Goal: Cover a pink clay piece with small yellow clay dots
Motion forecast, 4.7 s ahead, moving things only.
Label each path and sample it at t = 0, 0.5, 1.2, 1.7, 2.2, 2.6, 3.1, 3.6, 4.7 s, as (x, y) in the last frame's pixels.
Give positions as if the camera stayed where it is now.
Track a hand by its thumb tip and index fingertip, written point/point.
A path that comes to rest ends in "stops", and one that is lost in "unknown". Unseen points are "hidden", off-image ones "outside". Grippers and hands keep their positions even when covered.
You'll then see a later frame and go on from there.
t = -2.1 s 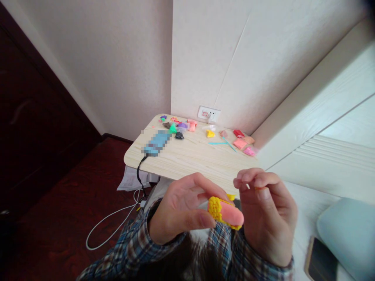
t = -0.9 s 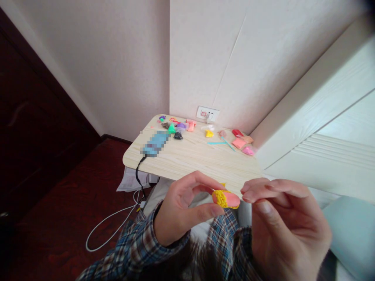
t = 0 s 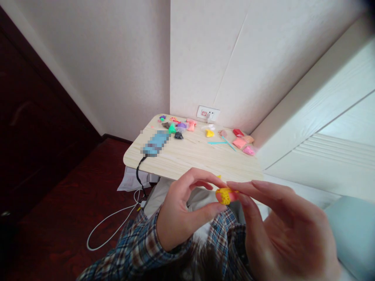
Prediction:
pink clay piece with yellow dots: (226, 195) (222, 192) (222, 191) (220, 192) (221, 193) (241, 240) (240, 250) (237, 252) (232, 244)
small yellow clay lump: (220, 177) (216, 173) (214, 173) (214, 173) (215, 175) (237, 207) (241, 216) (240, 222) (235, 215)
left hand: (230, 206)/(225, 186) (226, 200)/(220, 181) (228, 203)/(220, 184) (223, 201)/(220, 189) (226, 206)/(222, 190) outside/(239, 237) outside/(229, 234) outside/(216, 238) outside/(220, 222)
right hand: (234, 195)/(253, 184) (226, 194)/(249, 176) (239, 196)/(227, 189) (243, 193)/(218, 190) (241, 197)/(223, 191) (240, 203)/(232, 201) (242, 210)/(236, 214) (238, 216)/(233, 221) (267, 194)/(256, 201)

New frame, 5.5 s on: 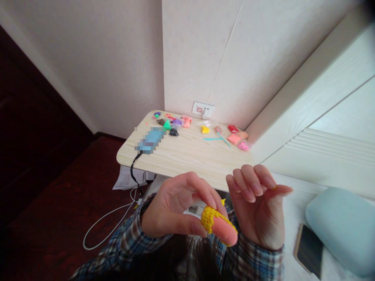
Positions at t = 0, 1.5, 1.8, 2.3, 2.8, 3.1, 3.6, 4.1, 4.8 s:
pink clay piece with yellow dots: (219, 226) (216, 190) (218, 191) (217, 190) (212, 187) (209, 184) (201, 173) (204, 179) (225, 224)
small yellow clay lump: (223, 202) (208, 171) (209, 172) (209, 171) (203, 168) (199, 165) hidden hidden (222, 196)
left hand: (212, 258)/(207, 210) (222, 198)/(213, 185) (221, 201)/(215, 187) (220, 200)/(217, 188) (218, 193)/(214, 184) (218, 191)/(207, 183) (208, 180)/(194, 169) (205, 186)/(199, 173) (224, 240)/(223, 216)
right hand: (283, 183)/(264, 198) (233, 196)/(254, 188) (234, 190)/(258, 184) (238, 187)/(253, 182) (221, 189)/(233, 172) (215, 189)/(217, 171) (245, 174)/(245, 166) (238, 173)/(231, 172) (220, 192)/(217, 197)

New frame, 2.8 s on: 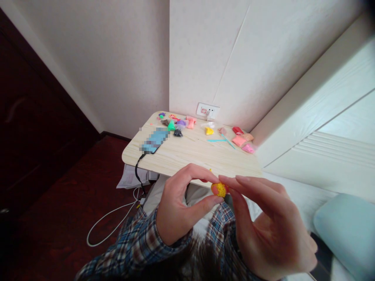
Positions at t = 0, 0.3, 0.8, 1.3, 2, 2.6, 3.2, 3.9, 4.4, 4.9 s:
pink clay piece with yellow dots: (219, 190) (215, 186) (208, 175) (210, 181) (233, 227) (229, 226) (229, 219) (227, 215) (226, 211) (227, 201)
small yellow clay lump: (210, 170) (206, 166) hidden hidden (229, 199) (228, 198) (229, 195) (226, 192) (225, 189) (220, 179)
left hand: (225, 196)/(221, 187) (225, 194)/(214, 185) (214, 182)/(200, 171) (212, 188)/(205, 175) (232, 244)/(231, 219) (222, 243)/(224, 210) (229, 233)/(227, 209) (227, 227)/(223, 205) (226, 217)/(223, 201) (231, 216)/(223, 198)
right hand: (227, 192)/(242, 176) (221, 192)/(225, 173) (253, 177)/(253, 169) (245, 176)/(239, 175) (227, 195)/(224, 200) (244, 184)/(238, 194) (278, 169)/(264, 184) (261, 166)/(251, 181) (259, 167)/(251, 182) (248, 193)/(246, 201)

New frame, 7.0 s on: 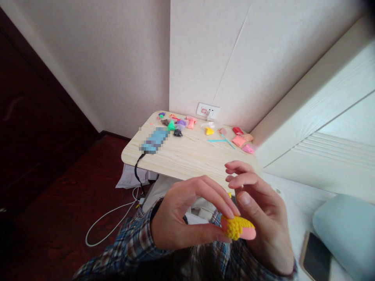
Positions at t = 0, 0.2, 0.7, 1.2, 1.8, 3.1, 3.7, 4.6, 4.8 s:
pink clay piece with yellow dots: (238, 228) (239, 232) (237, 234) (236, 236) (233, 231) (229, 206) (221, 196) (228, 203) (231, 206)
small yellow clay lump: (230, 195) (230, 198) (231, 201) (232, 200) (231, 198) (219, 179) (214, 174) (215, 176) (217, 179)
left hand: (242, 248)/(235, 225) (245, 264)/(237, 231) outside/(235, 231) outside/(230, 229) (236, 267)/(225, 222) (235, 221)/(232, 205) (230, 209)/(221, 193) (231, 213)/(227, 207) (235, 217)/(231, 211)
right hand: (232, 191)/(228, 192) (229, 196)/(226, 199) (227, 191)/(227, 203) (235, 190)/(231, 199) (260, 171)/(249, 188) (237, 203)/(239, 205) (235, 190)/(226, 184) (230, 197)/(228, 180) (230, 200)/(230, 177)

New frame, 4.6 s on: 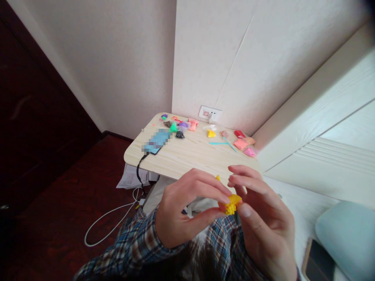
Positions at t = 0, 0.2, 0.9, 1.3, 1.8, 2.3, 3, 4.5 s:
pink clay piece with yellow dots: (231, 205) (234, 207) (243, 226) (247, 250) (245, 250) (239, 234) stops
small yellow clay lump: (218, 178) (221, 181) (229, 192) (239, 211) (238, 208) (251, 202) hidden (236, 205)
left hand: (234, 215)/(231, 209) (237, 218)/(235, 213) (245, 238)/(243, 230) (248, 267)/(235, 248) (247, 277)/(232, 247) (243, 261)/(237, 230) (247, 251)/(242, 229) (243, 248)/(236, 228)
right hand: (233, 199)/(232, 182) (233, 202)/(233, 180) (247, 197)/(237, 187) (235, 204)/(230, 210) (236, 198)/(232, 209) (255, 193)/(248, 201) (236, 202)/(232, 209) (255, 186)/(247, 197)

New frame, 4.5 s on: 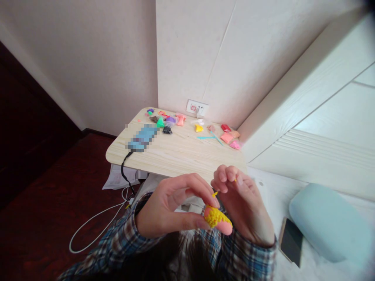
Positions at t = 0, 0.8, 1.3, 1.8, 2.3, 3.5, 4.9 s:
pink clay piece with yellow dots: (218, 220) (213, 202) (213, 198) (211, 196) (213, 196) (213, 198) (215, 217)
small yellow clay lump: (215, 194) (209, 181) (207, 178) (208, 178) (207, 178) (209, 179) (212, 193)
left hand: (220, 234)/(215, 216) (214, 212)/(208, 196) (215, 208)/(211, 195) (216, 208)/(213, 194) (217, 207)/(214, 193) (218, 208)/(214, 194) (220, 229)/(216, 211)
right hand: (234, 174)/(227, 186) (242, 177)/(232, 189) (219, 200)/(221, 204) (210, 200)/(212, 201) (216, 197)/(214, 188) (219, 195)/(216, 187) (216, 182)/(214, 189)

